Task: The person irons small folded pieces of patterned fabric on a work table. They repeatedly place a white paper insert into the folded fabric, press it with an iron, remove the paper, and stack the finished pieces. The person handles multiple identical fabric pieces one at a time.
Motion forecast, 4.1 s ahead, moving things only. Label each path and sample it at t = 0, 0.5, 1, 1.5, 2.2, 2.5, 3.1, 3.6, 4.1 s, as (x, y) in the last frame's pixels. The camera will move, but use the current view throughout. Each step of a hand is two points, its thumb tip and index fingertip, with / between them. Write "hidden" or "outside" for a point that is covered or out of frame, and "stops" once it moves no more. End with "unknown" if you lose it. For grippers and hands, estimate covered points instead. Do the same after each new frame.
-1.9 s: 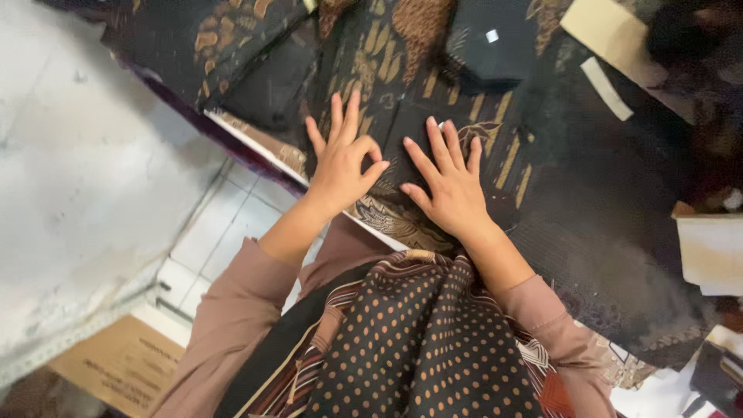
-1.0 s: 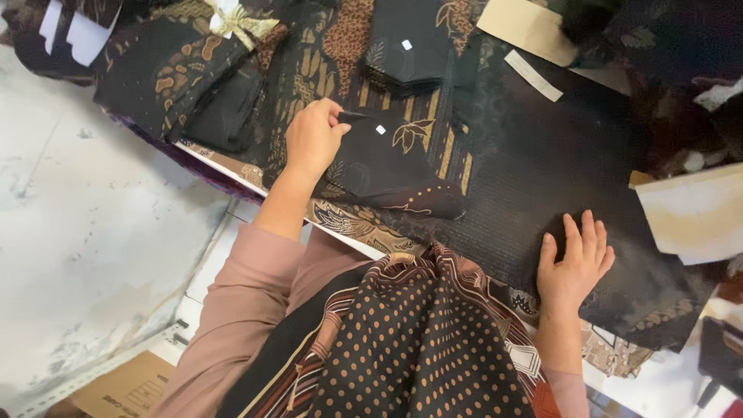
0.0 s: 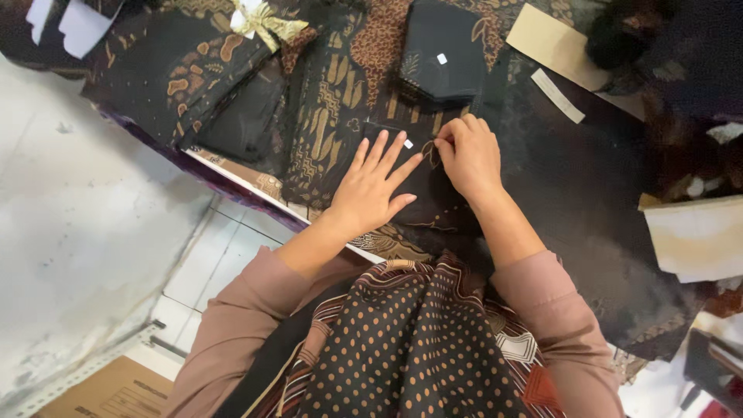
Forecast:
left hand: (412, 199)/(419, 154) (414, 197)/(418, 152) (345, 144)/(348, 121) (368, 190)/(349, 108) (371, 164)/(374, 123) (374, 167)/(375, 120) (372, 178)/(376, 118) (365, 184)/(378, 120) (356, 188)/(381, 128)
right hand: (440, 141)/(444, 139) (437, 135)/(443, 133) (422, 204)/(439, 154) (422, 206)/(442, 155) (462, 178)/(479, 142) (439, 211)/(448, 181) (422, 218)/(422, 195) stops

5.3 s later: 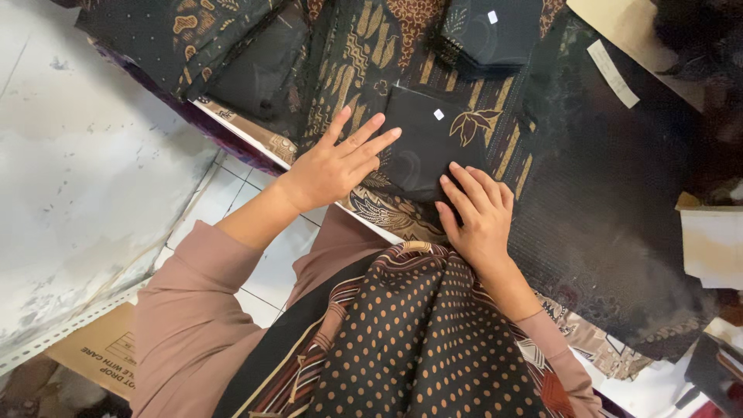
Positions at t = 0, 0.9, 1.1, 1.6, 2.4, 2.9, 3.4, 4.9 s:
small black batik pocket piece with white sticker: (427, 140) (426, 139) (431, 140) (426, 145) (424, 150) (430, 161) (437, 163) (436, 155)
left hand: (371, 167)/(366, 164) (424, 173)/(446, 134) (432, 174)/(456, 133) (430, 178)/(447, 136) (369, 98)/(371, 91) (422, 216)/(432, 178) (422, 219)/(434, 185) (433, 193)/(455, 161)
right hand: (440, 202)/(443, 179) (465, 201)/(464, 187) (457, 207)/(453, 189) (448, 210)/(444, 188) (431, 167)/(438, 132) (405, 117)/(406, 98) (407, 111)/(412, 102) (472, 119)/(477, 119)

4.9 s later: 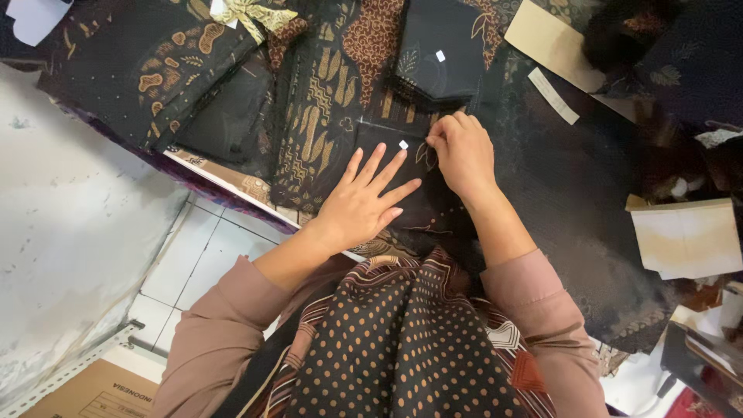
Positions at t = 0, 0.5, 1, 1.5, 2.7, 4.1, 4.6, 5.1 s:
small black batik pocket piece with white sticker: (401, 174) (400, 172) (403, 171) (402, 168) (401, 162) (526, 215) (513, 238) (511, 238)
left hand: (400, 212)/(418, 180) (400, 212)/(419, 180) (403, 210)/(408, 165) (401, 207)/(407, 165) (378, 184)/(382, 128) (490, 245)/(497, 241) (513, 217)/(532, 206) (519, 211)/(524, 207)
right hand: (432, 138)/(437, 137) (430, 136)/(435, 135) (422, 173)/(425, 136) (426, 172)/(429, 133) (407, 195)/(428, 160) (585, 267)/(562, 230) (543, 245)/(564, 230) (537, 227)/(543, 220)

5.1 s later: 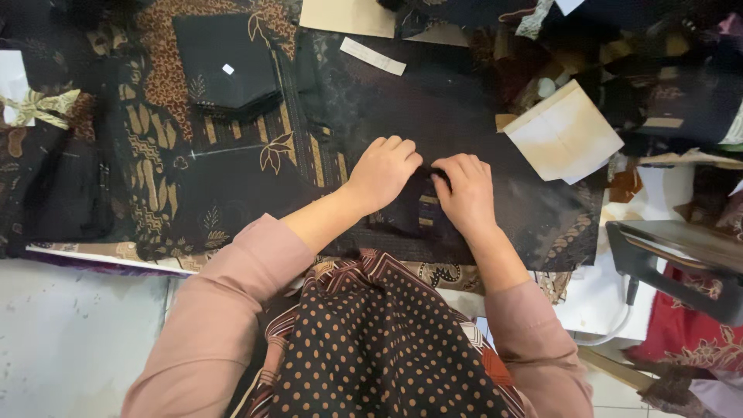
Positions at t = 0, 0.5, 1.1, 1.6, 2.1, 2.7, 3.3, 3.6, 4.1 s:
gray electric clothes iron: (683, 258) (683, 258) (683, 258) (683, 258) (682, 251) (494, 186) (478, 183) (502, 206) (674, 242)
left hand: (410, 170)/(413, 164) (409, 183)/(410, 172) (409, 197)/(419, 166) (410, 198)/(425, 167) (408, 206)/(424, 173) (405, 202)/(415, 172) (385, 188)/(385, 174) (414, 266)/(425, 251) (431, 242)/(434, 231)
right hand: (437, 177)/(436, 168) (440, 179)/(431, 167) (444, 197)/(440, 173) (486, 224)/(507, 194) (691, 263)/(721, 266) (455, 179)/(491, 176) (432, 176)/(466, 171) (453, 187)/(491, 187) (716, 237)/(713, 247)

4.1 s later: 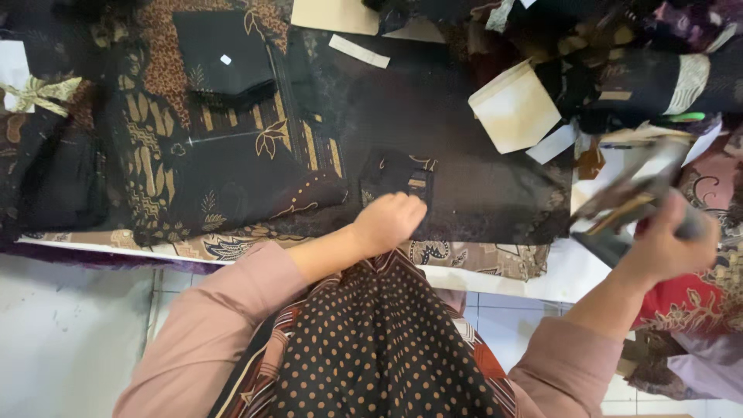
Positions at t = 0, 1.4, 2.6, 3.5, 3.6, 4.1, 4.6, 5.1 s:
small black batik pocket piece with white sticker: (398, 188) (325, 168) (226, 49) stops
gray electric clothes iron: (636, 207) (650, 218) stops
left hand: (418, 221)/(421, 210) (279, 163)/(285, 147) (184, 52)/(172, 28) (174, 43)/outside (171, 39)/outside (172, 41)/(148, 5) (173, 43)/(150, 9) (215, 52)/(180, 3)
right hand: (673, 201)/(672, 212) (358, 154)/(350, 137) (272, 33)/(268, 7) (271, 28)/(263, 16) (294, 5)/outside outside outside (264, 12)/outside

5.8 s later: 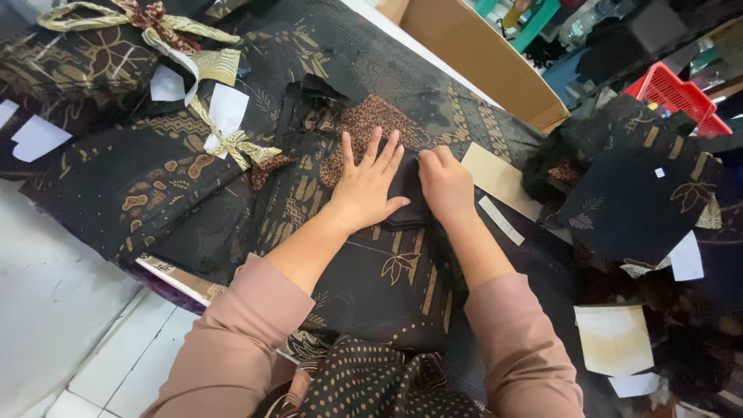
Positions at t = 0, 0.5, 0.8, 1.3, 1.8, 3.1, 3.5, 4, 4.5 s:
unfolded black batik piece with gold stripes and leaf: (639, 195) (639, 195) (647, 189) (625, 278) (561, 389) (654, 410) (536, 365) (513, 354) (513, 354)
left hand: (407, 202)/(400, 145) (387, 186)/(398, 141) (398, 179)/(399, 133) (443, 181)/(455, 147) (548, 365)/(537, 370) (579, 205)/(548, 169) (507, 307)/(520, 292) (498, 362)/(520, 322) (498, 362)/(521, 322)
right hand: (419, 162)/(422, 158) (414, 201)/(410, 194) (559, 198)/(595, 196) (641, 316)/(641, 313) (563, 354)/(557, 366) (688, 411)/(687, 397) (484, 388)/(504, 375) (527, 347)/(531, 345) (526, 350)/(530, 348)

